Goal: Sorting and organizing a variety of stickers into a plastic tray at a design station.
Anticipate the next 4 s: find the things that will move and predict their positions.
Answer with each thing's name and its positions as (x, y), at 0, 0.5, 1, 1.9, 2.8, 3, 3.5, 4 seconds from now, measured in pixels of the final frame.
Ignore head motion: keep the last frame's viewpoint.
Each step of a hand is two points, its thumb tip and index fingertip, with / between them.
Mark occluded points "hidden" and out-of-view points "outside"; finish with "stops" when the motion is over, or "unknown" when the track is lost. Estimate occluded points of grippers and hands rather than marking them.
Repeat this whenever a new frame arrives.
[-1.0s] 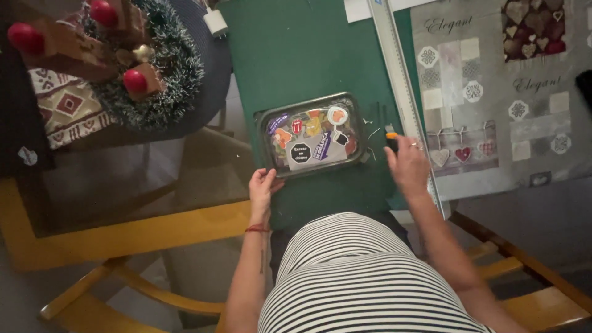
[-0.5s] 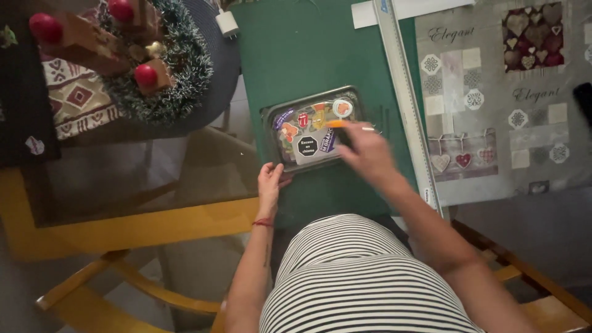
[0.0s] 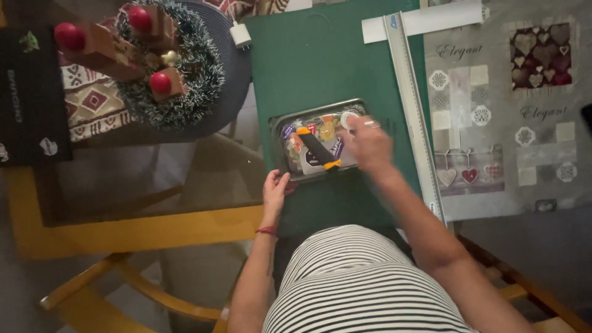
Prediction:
white paper strip: (423, 20) (423, 20) (418, 14) (330, 32) (365, 84) (356, 98) stops
long metal ruler: (415, 122) (415, 122) (415, 122) (401, 132) (402, 142) stops
left hand: (287, 173)/(284, 171) (285, 171)/(281, 169) (282, 172)/(281, 171) (290, 121)/(261, 92) (285, 181)/(290, 176) (283, 192)/(287, 185) (230, 192)/(262, 152) (323, 199)/(302, 164)
right hand: (340, 134)/(347, 122) (366, 57)/(379, 35) (377, 31)/(375, 25) (367, 59)/(347, 44) (400, 121)/(386, 116) (393, 147)/(383, 137) (427, 174)/(389, 144) (322, 198)/(337, 161)

